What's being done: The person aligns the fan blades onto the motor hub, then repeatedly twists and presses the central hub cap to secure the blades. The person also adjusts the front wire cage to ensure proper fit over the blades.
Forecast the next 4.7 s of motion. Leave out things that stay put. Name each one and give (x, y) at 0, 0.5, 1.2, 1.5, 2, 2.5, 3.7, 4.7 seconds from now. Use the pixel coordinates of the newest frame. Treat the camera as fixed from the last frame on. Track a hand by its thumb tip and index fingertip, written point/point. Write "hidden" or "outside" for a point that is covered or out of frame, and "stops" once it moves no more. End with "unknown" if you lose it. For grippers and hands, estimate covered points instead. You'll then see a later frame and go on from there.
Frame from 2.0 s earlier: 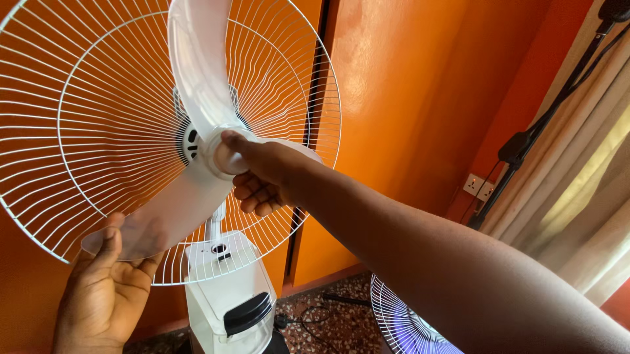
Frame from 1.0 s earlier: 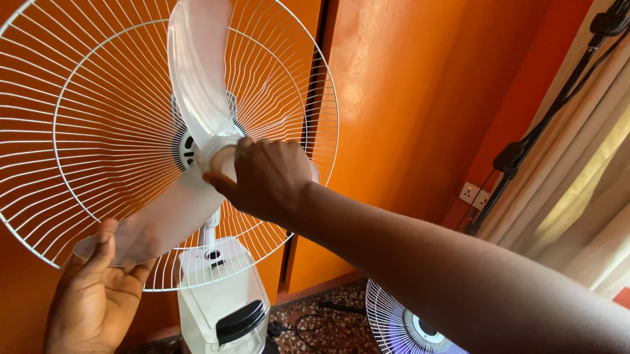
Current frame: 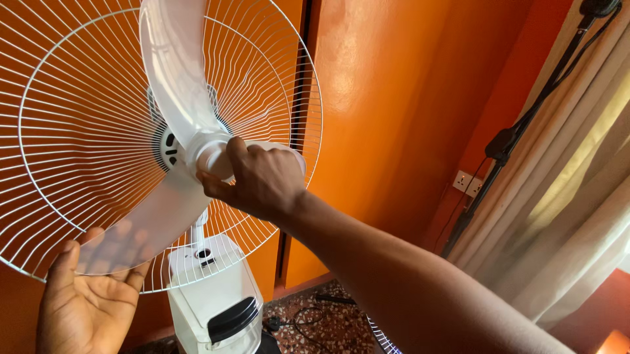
translucent three-blade fan propeller: (197, 148) (200, 139) (202, 141) (201, 139) (195, 141) (190, 143) (207, 160) (223, 145)
round white hub cap: (216, 161) (220, 154) (218, 153) (218, 153) (215, 154) (210, 158) (209, 177) (217, 165)
left hand: (66, 240)/(96, 236) (92, 245)/(124, 238) (145, 241)/(159, 243) (143, 241)/(158, 242) (161, 254)/(179, 250) (181, 181)/(148, 153) (187, 165)/(180, 168) (209, 137)/(196, 72)
right hand: (204, 183)/(241, 156) (206, 170)/(248, 151) (199, 170)/(235, 144) (198, 168)/(238, 150) (197, 162)/(244, 160) (191, 174)/(237, 161) (194, 197)/(241, 175) (190, 172)/(242, 191)

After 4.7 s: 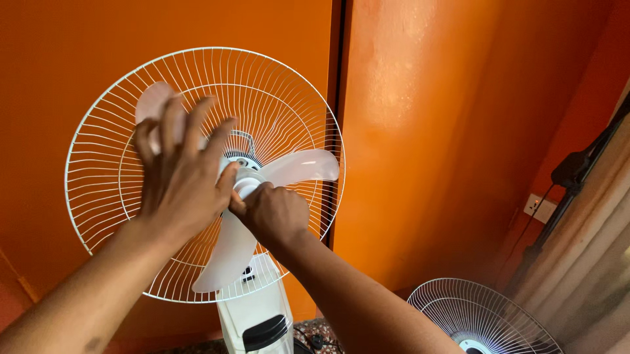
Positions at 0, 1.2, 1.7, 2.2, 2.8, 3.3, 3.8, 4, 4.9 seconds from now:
translucent three-blade fan propeller: (246, 176) (232, 179) (263, 172) (243, 173) stops
left hand: (236, 170)/(227, 122) (239, 233)/(230, 224) (259, 170)/(254, 148) (256, 182)/(246, 184) (245, 180)/(245, 184) (242, 181)/(239, 191) (241, 179)/(240, 183) stops
right hand: (225, 194)/(268, 210) (229, 191)/(261, 218) (232, 202)/(263, 210) (228, 194)/(266, 213) (232, 212)/(267, 197) (228, 200)/(263, 222) (233, 220)/(264, 184) (235, 192)/(259, 225) (251, 183)/(240, 228)

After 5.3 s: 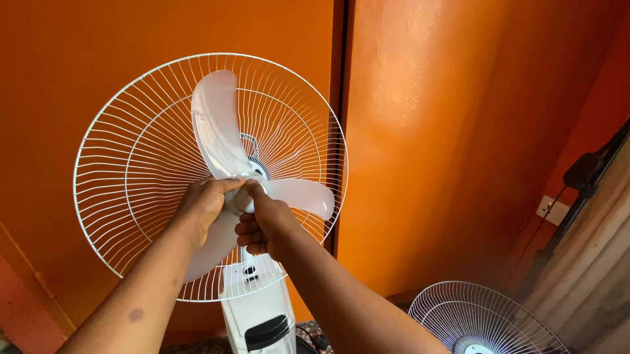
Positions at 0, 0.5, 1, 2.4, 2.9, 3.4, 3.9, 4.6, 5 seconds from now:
translucent three-blade fan propeller: (239, 174) (242, 175) (242, 176) (254, 186) (240, 178) (244, 180) (249, 184) (250, 187) (246, 182)
round white hub cap: (244, 198) (254, 193) (253, 195) (250, 206) (247, 200) (253, 204) (257, 208) stops
left hand: (238, 178)/(241, 185) (240, 181)/(243, 192) (243, 184)/(245, 190) (249, 181)/(256, 187) (231, 178)/(240, 185) (237, 180)/(242, 184) (243, 179)/(248, 183) (243, 180)/(249, 192) (252, 196)/(212, 192)
right hand: (252, 180)/(242, 219) (243, 190)/(265, 228) (235, 208)/(274, 222) (229, 218)/(270, 211) (263, 184)/(244, 222) (253, 163)/(288, 203) (270, 102)/(287, 72) (311, 100)/(313, 104) (309, 101)/(310, 108)

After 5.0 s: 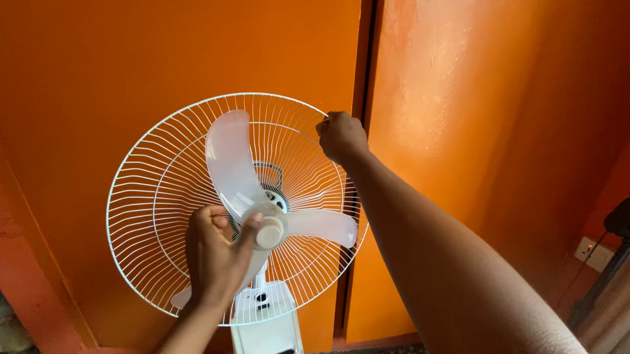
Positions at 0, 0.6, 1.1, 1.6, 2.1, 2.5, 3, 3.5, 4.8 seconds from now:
left hand: (264, 221)/(227, 214) (264, 248)/(274, 223) (276, 237)/(280, 221) (263, 249)/(266, 221) (274, 244)/(269, 221) (267, 247)/(266, 217) (273, 245)/(266, 217) (278, 242)/(279, 223) (265, 250)/(273, 218)

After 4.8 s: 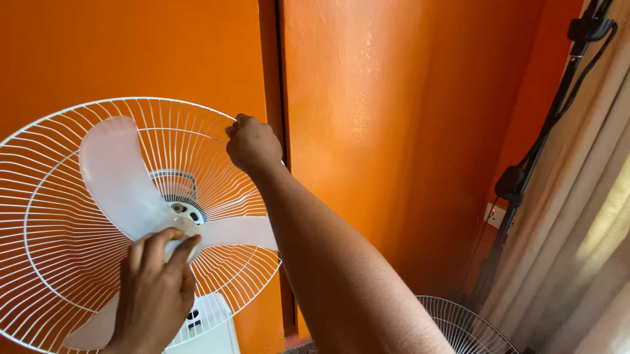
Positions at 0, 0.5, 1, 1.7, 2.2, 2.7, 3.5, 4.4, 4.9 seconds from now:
left hand: (187, 272)/(193, 236) (193, 264)/(179, 241) (190, 261)/(164, 239) (189, 269)/(182, 237) (179, 265)/(198, 241) (187, 274)/(178, 235) (183, 275)/(177, 230) (191, 274)/(189, 236) (183, 280)/(170, 237)

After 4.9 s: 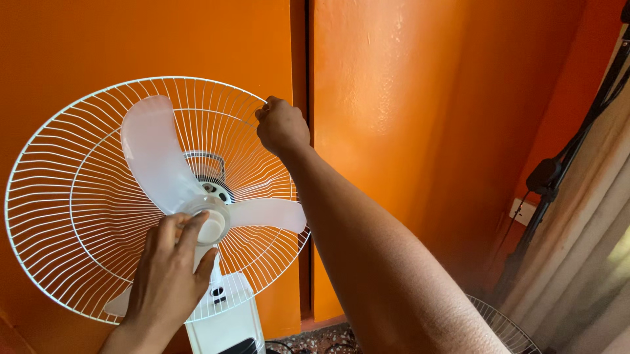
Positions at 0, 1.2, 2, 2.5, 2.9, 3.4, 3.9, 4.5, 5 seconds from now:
left hand: (215, 254)/(203, 212) (216, 249)/(215, 214) (221, 242)/(213, 214) (220, 246)/(223, 213) (224, 240)/(212, 213) (219, 245)/(210, 214) (210, 244)/(223, 216) (222, 246)/(223, 213) (217, 242)/(202, 209)
right hand: (260, 113)/(267, 115) (260, 112)/(268, 115) (262, 114)/(269, 115) (263, 113)/(269, 116) (263, 114)/(269, 116) (264, 115)/(271, 118) (260, 146)/(268, 120) (261, 133)/(269, 118) (274, 136)/(268, 119)

